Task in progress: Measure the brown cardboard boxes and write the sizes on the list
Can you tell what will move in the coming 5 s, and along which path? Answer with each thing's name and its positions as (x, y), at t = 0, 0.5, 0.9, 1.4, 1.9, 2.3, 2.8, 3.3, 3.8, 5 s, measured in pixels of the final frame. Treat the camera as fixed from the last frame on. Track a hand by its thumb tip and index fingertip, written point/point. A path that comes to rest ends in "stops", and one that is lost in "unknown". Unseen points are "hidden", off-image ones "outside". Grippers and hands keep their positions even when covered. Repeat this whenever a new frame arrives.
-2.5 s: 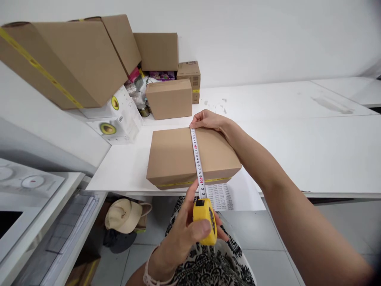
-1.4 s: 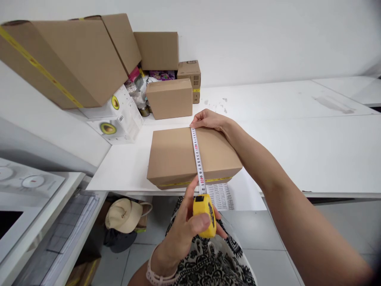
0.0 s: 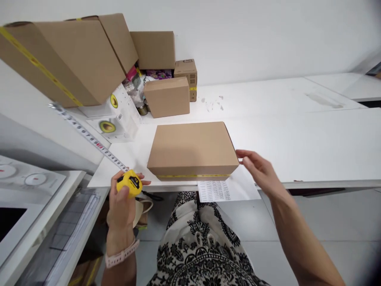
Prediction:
brown cardboard box with yellow tape: (192, 152) (190, 140) (187, 148) stops
yellow tape measure: (129, 184) (121, 161) (130, 177) (206, 190) (212, 185) (215, 188) (213, 189) (213, 189) (212, 188) (210, 206)
left hand: (131, 183)/(127, 173) (114, 161)/(123, 146) (129, 173)/(136, 156) (212, 183)/(205, 176) (221, 174)/(213, 173) (226, 180)/(210, 162) (223, 181)/(208, 164) (222, 180)/(207, 163) (223, 179)/(208, 163) (219, 223)/(211, 177)
right hand: (242, 158)/(236, 151) (231, 148)/(229, 132) (227, 123)/(226, 111) (198, 117)/(188, 118) (200, 119)/(189, 121) (200, 120)/(190, 121) (200, 120)/(190, 121) (200, 120)/(190, 121) (200, 120)/(190, 121) (235, 177)/(231, 165)

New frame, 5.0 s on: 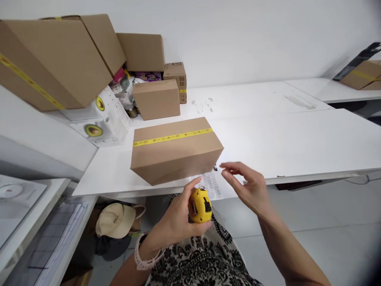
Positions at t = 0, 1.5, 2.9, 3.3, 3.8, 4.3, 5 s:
yellow tape measure: (200, 206) (170, 153) stops
black and clear pen: (215, 168) (234, 144) stops
printed paper list: (217, 180) (211, 162) (211, 169) stops
left hand: (208, 222)/(201, 177) (196, 154)/(199, 149) (209, 163)/(213, 157) stops
right hand: (222, 176)/(218, 165) (223, 143)/(223, 144) (213, 146)/(219, 150) stops

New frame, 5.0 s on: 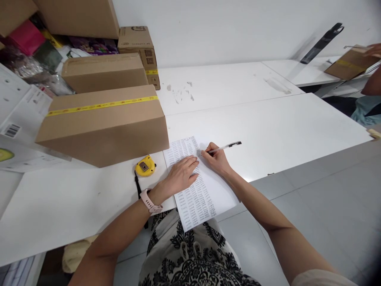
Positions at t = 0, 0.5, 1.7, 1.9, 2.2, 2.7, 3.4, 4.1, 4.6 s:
yellow tape measure: (145, 166) (145, 166) (145, 166) (145, 166) (145, 166) (145, 166) (145, 166) (148, 165) (130, 181)
black and clear pen: (223, 148) (223, 147) (223, 147) (224, 146) (224, 147) (224, 147) (228, 150) (202, 175) (202, 175)
printed paper list: (201, 183) (201, 183) (201, 183) (201, 183) (201, 183) (201, 183) (201, 183) (201, 175) (201, 175)
left hand: (197, 173)/(200, 164) (197, 173)/(200, 164) (197, 173)/(200, 164) (197, 173)/(200, 164) (197, 173)/(201, 164) (197, 173)/(200, 164) (197, 173)/(200, 164) (155, 174)/(150, 165) (130, 187)/(128, 179)
right hand: (202, 152)/(209, 155) (202, 151)/(209, 155) (202, 151)/(209, 154) (203, 151)/(210, 154) (203, 151)/(210, 154) (204, 151)/(211, 154) (208, 146)/(209, 148) (217, 144)/(214, 134) (216, 145)/(212, 139)

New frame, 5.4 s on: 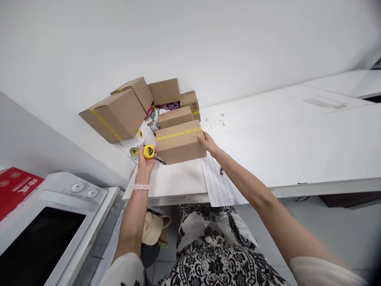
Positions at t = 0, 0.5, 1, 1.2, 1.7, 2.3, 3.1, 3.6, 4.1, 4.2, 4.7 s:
brown cardboard box with yellow tape: (180, 142) (198, 160) stops
yellow tape measure: (149, 152) (153, 177) (189, 178) (166, 169) (159, 165) (161, 166) (161, 166) (161, 165) (158, 164) (158, 165) (213, 192)
left hand: (144, 145)/(150, 147) (159, 178)/(158, 167) (191, 181)/(190, 157) (169, 168)/(170, 158) (160, 162)/(164, 161) (162, 161)/(166, 162) (163, 161)/(167, 163) (163, 161)/(167, 163) (164, 161)/(166, 161) (164, 162)/(166, 160) (210, 189)/(216, 176)
right hand: (201, 139)/(200, 132) (243, 163)/(244, 157) (204, 165)/(208, 172) (230, 139)/(233, 147) (225, 143)/(230, 149) (222, 146)/(229, 152) (223, 146)/(229, 152) (222, 146)/(228, 151) (221, 143)/(225, 146) (219, 139)/(223, 142) (190, 138)/(192, 138)

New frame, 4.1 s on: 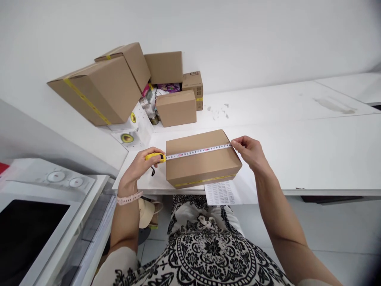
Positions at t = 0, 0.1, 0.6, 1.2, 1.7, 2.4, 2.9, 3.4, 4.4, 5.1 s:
brown cardboard box with yellow tape: (202, 159) (202, 159) (202, 159) (202, 159) (202, 159) (202, 159) (202, 159) (202, 159) (201, 156) (183, 144)
yellow tape measure: (155, 158) (155, 160) (218, 199) (219, 200) (221, 202) (220, 201) (218, 200) (216, 196) (160, 183) (132, 153)
left hand: (162, 156)/(164, 155) (162, 158)/(165, 155) (218, 200)/(223, 181) (220, 198)/(224, 183) (223, 201)/(221, 176) (223, 200)/(217, 175) (220, 196)/(216, 174) (216, 190)/(215, 176) (152, 182)/(158, 176) (124, 148)/(130, 146)
right hand: (230, 140)/(233, 144) (230, 136)/(232, 140) (196, 131)/(197, 132) (197, 135)/(201, 132) (196, 135)/(200, 134) (196, 135)/(201, 134) (196, 135)/(200, 134) (196, 133)/(200, 133) (239, 171)/(233, 160) (212, 141)/(215, 133)

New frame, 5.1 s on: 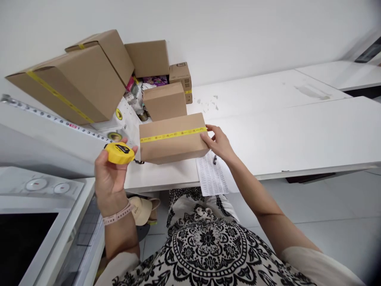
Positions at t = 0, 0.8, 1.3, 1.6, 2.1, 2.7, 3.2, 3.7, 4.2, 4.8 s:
yellow tape measure: (120, 153) (183, 151) (181, 153) (182, 160) (182, 161) (182, 159) (198, 179) (174, 171) stops
black and clear pen: (215, 160) (215, 160) (215, 160) (215, 160) (215, 160) (215, 160) (215, 160) (217, 152) (238, 143) (234, 147)
printed paper list: (219, 171) (219, 171) (219, 171) (219, 171) (219, 171) (219, 171) (219, 171) (219, 171) (219, 171) (221, 160)
left hand: (109, 147)/(116, 145) (178, 140)/(182, 146) (177, 143)/(182, 146) (177, 151)/(182, 149) (177, 152)/(183, 148) (178, 152)/(182, 148) (203, 188)/(192, 154) (178, 175)/(176, 160) (193, 170)/(193, 162) (224, 170)/(222, 157)
right hand: (203, 134)/(205, 126) (174, 107)/(171, 108) unknown

